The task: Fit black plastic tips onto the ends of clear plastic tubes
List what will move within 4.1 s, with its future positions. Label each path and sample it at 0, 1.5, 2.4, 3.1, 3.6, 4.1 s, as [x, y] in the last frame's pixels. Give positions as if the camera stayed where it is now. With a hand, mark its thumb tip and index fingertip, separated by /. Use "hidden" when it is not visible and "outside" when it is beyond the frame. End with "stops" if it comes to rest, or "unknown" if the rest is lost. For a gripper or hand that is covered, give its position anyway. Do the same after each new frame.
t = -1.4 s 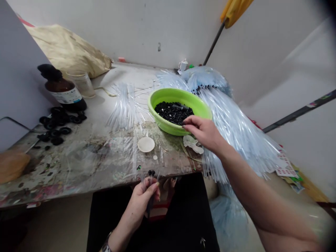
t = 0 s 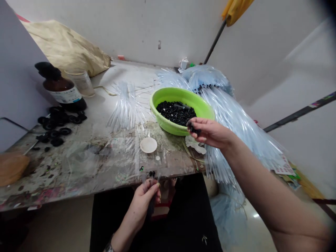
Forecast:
bunch of clear plastic tubes: [152, 187] [156, 188] [154, 188] [143, 187] stops
handful of black plastic tips: [193, 129] [178, 150] stops
black plastic tip: hidden hidden [181, 155] [163, 154] [154, 147] hidden
left hand: [160, 184]/[158, 187] [166, 186]/[163, 187] [162, 184]/[160, 187] [152, 182]/[151, 184] [149, 182]/[149, 186] [149, 183]/[150, 187]
right hand: [191, 125]/[190, 126] [189, 157]/[186, 156] [183, 157]/[183, 157] [162, 155]/[166, 154] [154, 149]/[155, 151] [148, 145]/[149, 146]

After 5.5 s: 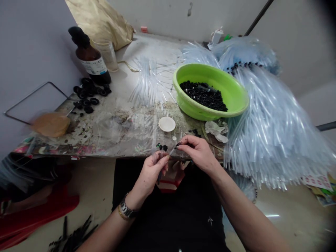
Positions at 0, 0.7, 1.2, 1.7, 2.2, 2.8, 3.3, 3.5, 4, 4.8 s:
bunch of clear plastic tubes: [162, 160] [165, 162] [167, 164] [169, 165] [170, 166] [172, 166] [172, 166] stops
black plastic tip: [178, 144] [179, 151] [182, 155] [182, 156] [182, 161] [185, 159] [184, 161] [184, 163] hidden hidden
left hand: [169, 157]/[168, 160] [171, 159]/[170, 162] [175, 164]/[175, 166] [177, 163]/[175, 168] [179, 166]/[177, 170] [180, 165]/[178, 169] [182, 166]/[179, 170] [183, 167]/[181, 171] [180, 163]/[178, 168] [185, 171]/[179, 167]
right hand: [179, 147]/[181, 149] [182, 151]/[184, 156] [183, 158]/[188, 163] [184, 158]/[187, 163] [183, 162]/[187, 168] [188, 158]/[188, 163] [187, 164]/[189, 168] [187, 164]/[189, 169] [194, 159]/[191, 155] [181, 160]/[181, 164]

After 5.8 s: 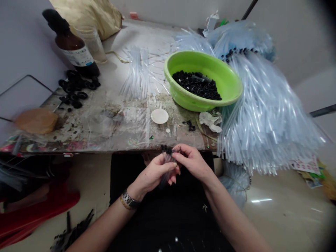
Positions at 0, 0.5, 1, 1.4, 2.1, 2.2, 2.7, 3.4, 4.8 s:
bunch of clear plastic tubes: [166, 162] [165, 159] [162, 157] [161, 156] [157, 153] [156, 153] [152, 155] [153, 155] [162, 159]
black plastic tip: hidden hidden hidden [193, 129] [181, 124] [176, 121] [169, 118] [159, 113] [173, 146]
left hand: [177, 163]/[174, 163] [174, 157]/[171, 161] [171, 154]/[167, 158] [169, 153]/[165, 156] [165, 150]/[163, 153] [164, 150]/[162, 153] [161, 150]/[159, 152] [161, 150]/[159, 153] [169, 156]/[167, 161]
right hand: [173, 155]/[174, 156] [173, 152]/[175, 155] [196, 134]/[194, 133] [197, 131]/[195, 131] [183, 127]/[183, 128] [177, 123]/[176, 125] [161, 115]/[160, 117] [163, 114]/[161, 118] [175, 147]/[177, 151]

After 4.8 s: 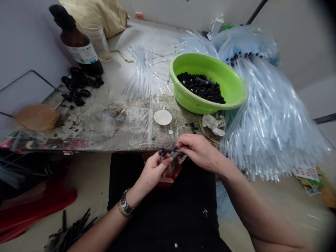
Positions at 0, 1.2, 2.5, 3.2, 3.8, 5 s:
bunch of clear plastic tubes: [165, 161] [171, 165] [173, 169] [173, 171] stops
black plastic tip: [176, 148] [179, 155] [184, 159] [184, 163] [185, 167] [182, 164]
left hand: [172, 158]/[169, 163] [177, 163]/[174, 170] [181, 166]/[177, 175] [182, 168]/[177, 178] [183, 171]/[175, 180] [182, 167]/[175, 178]
right hand: [179, 149]/[181, 154] [183, 156]/[186, 161] [186, 160]/[189, 163] [187, 165]/[189, 168] [189, 167]/[192, 172] [184, 165]/[189, 169]

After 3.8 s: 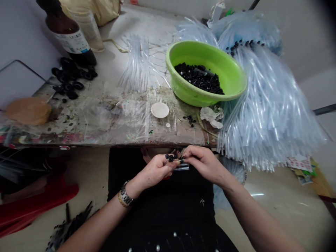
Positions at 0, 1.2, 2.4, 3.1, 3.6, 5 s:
bunch of clear plastic tubes: [172, 165] [171, 164] [168, 157] [158, 153] [157, 153] [146, 151]
black plastic tip: [182, 159] [179, 156] [176, 145] hidden hidden hidden
black plastic tip: hidden hidden hidden hidden [193, 124] [160, 109]
left hand: [180, 162]/[172, 172] [179, 159]/[172, 170] [177, 157]/[172, 162] [167, 148]/[164, 154] [166, 149]/[163, 152] [155, 145]/[155, 147]
right hand: [185, 159]/[189, 163] [181, 157]/[186, 161] [176, 149]/[178, 151] [195, 129]/[195, 129] [194, 127]/[193, 127] [162, 109]/[161, 112]

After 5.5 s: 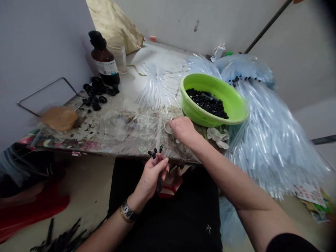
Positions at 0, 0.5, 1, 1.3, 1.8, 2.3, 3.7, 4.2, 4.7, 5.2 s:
bunch of clear plastic tubes: [159, 164] [158, 168] [160, 174] [169, 182] [175, 188] [179, 194] [181, 197] [181, 196] [180, 194] [178, 190]
black plastic tip: [174, 131] [177, 139] [181, 149] [191, 165] [194, 173] [197, 181] [192, 190] [190, 191] [194, 183] [193, 179]
left hand: [168, 159]/[167, 161] [168, 161]/[166, 165] [171, 169]/[169, 170] [179, 180]/[177, 180] [185, 187]/[182, 188] [186, 190]/[182, 198] [188, 194]/[180, 205] [188, 194]/[180, 205] [187, 190]/[181, 205] [184, 187]/[182, 196]
right hand: [172, 126]/[172, 129] [172, 127]/[170, 129] [184, 150]/[185, 153] [194, 166]/[195, 170] [196, 176]/[199, 180] [200, 184]/[203, 189] [196, 190]/[200, 195] [192, 192]/[197, 197] [196, 187]/[199, 189] [194, 184]/[194, 184]

